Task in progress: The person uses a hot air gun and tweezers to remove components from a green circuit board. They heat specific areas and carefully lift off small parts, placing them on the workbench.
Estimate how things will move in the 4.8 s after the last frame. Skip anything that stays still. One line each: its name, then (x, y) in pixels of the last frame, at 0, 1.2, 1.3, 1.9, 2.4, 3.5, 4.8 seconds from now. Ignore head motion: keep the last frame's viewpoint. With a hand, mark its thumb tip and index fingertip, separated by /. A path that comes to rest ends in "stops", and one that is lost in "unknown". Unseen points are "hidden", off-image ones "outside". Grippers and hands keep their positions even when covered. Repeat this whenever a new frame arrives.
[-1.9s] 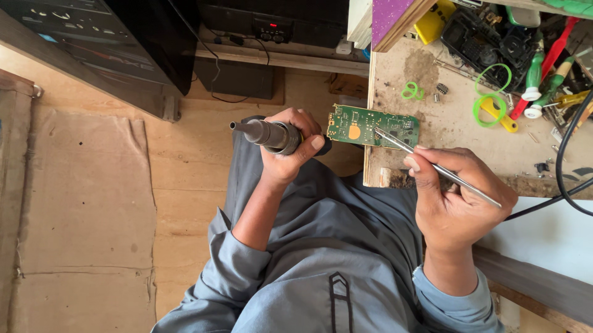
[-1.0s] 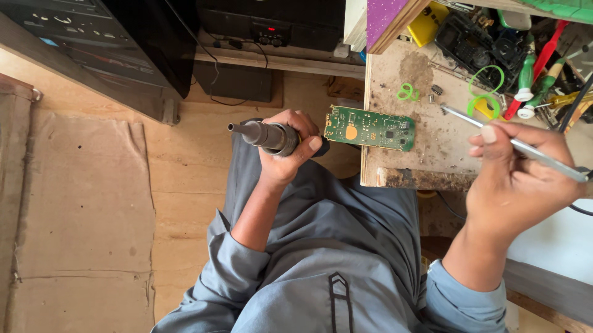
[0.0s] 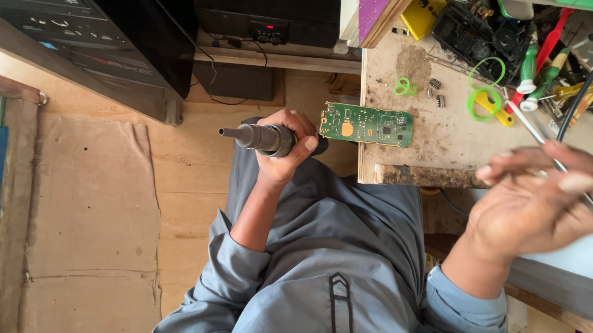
metal tweezers: (551, 154) hidden hidden (511, 126) (479, 131) (444, 135) (443, 133)
right hand: (575, 178)/(550, 163) (535, 222)/(527, 212) (537, 226)/(531, 218) (487, 120)/(483, 119) (447, 118)/(449, 106) (413, 133)/(426, 107) (415, 122)/(429, 106)

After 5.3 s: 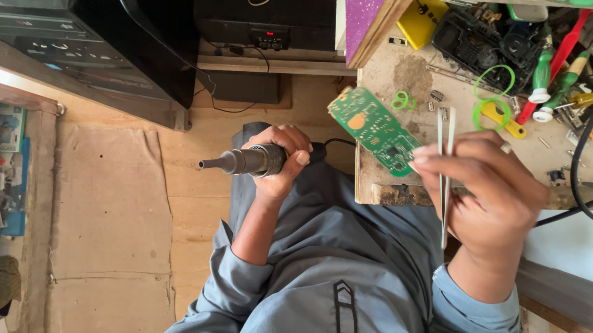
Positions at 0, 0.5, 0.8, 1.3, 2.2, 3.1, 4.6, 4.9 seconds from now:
hot air gun: (258, 161) (258, 161) (256, 161) (256, 160) (262, 160) (291, 160) (326, 157) (326, 156)
metal tweezers: (445, 178) (457, 223) (406, 218) (370, 195) (382, 207) (517, 160) (435, 157) (436, 163)
green circuit board: (375, 131) (457, 143) (407, 150) (390, 148) (380, 144) (379, 150) stops
left hand: (308, 153)/(295, 156) (307, 153)/(294, 157) (306, 153)/(293, 156) (305, 152)/(292, 156) (311, 153)/(296, 158) (325, 160)/(307, 163) (331, 168)/(328, 154) (331, 168)/(327, 153)
right hand: (415, 159)/(428, 158) (421, 185)/(444, 203) (380, 185)/(401, 194) (348, 169)/(368, 172) (350, 191)/(367, 181) (507, 172)/(508, 158) (401, 157)/(418, 145) (397, 162)/(415, 149)

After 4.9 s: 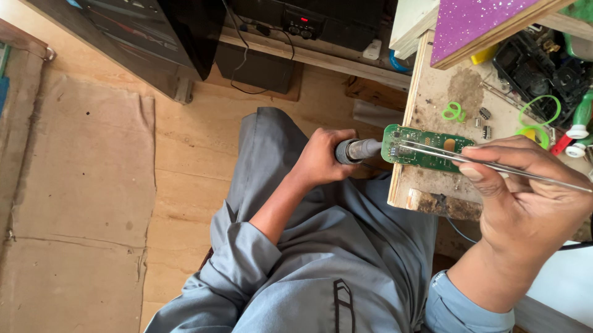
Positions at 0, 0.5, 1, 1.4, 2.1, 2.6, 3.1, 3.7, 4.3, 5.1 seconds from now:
metal tweezers: (496, 166) (485, 164) (493, 159) (488, 169) (481, 166) (479, 164) (485, 161) (486, 153) stops
right hand: (457, 160)/(474, 151) (449, 155)/(464, 148) (457, 153)/(472, 149) (455, 158)/(469, 151) (447, 154)/(462, 151) (447, 153)/(462, 151) (451, 153)/(465, 148) (455, 147)/(465, 144) (454, 145)/(462, 142) (452, 143)/(462, 140)

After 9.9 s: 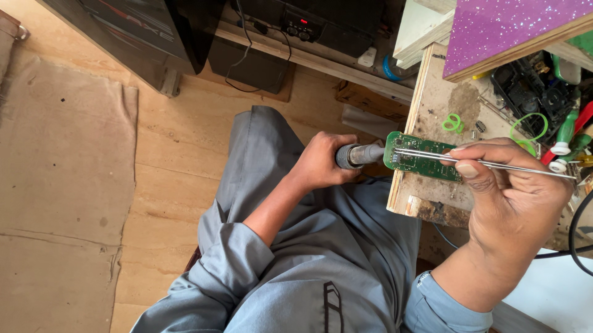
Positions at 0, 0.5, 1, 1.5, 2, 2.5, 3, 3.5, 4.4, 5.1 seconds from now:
hot air gun: (351, 155) (351, 156) (350, 156) (350, 156) (350, 157) (346, 155) (336, 150) stops
metal tweezers: (485, 164) (484, 164) (486, 164) (484, 164) (483, 165) (486, 164) (484, 164) (484, 166) (490, 166) (529, 149)
tiny dark electronic component: hidden hidden hidden hidden (395, 149) (395, 149) (395, 149) (395, 149) (398, 149) (444, 121)
left hand: (357, 171)/(355, 153) (357, 171)/(354, 153) (356, 171)/(354, 153) (356, 172)/(353, 154) (355, 173)/(353, 154) (352, 168)/(349, 153) (354, 155)/(338, 153) stops
right hand: (454, 156)/(461, 153) (455, 154)/(461, 152) (455, 155)/(461, 152) (453, 157)/(459, 151) (453, 158)/(461, 150) (457, 158)/(464, 148) (454, 159)/(463, 148) (454, 158)/(463, 147) (463, 159)/(469, 151) (506, 132)/(513, 130)

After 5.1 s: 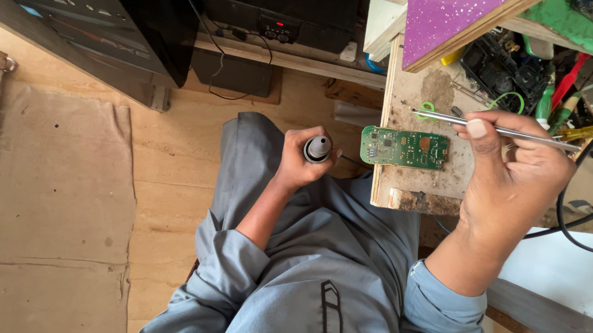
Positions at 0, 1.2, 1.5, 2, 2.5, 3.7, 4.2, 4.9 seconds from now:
hot air gun: (318, 149) (335, 157) stops
metal tweezers: (497, 130) (476, 166) (468, 168) (462, 166) (460, 167) (454, 161) stops
tiny dark electronic component: (412, 110) (397, 101) stops
left hand: (337, 152)/(323, 154) (343, 173)/(338, 156) stops
right hand: (471, 115)/(481, 111) (458, 165)/(460, 157) (444, 165)/(451, 158) (437, 167)/(447, 157) (432, 161)/(444, 155) (427, 157)/(436, 154) stops

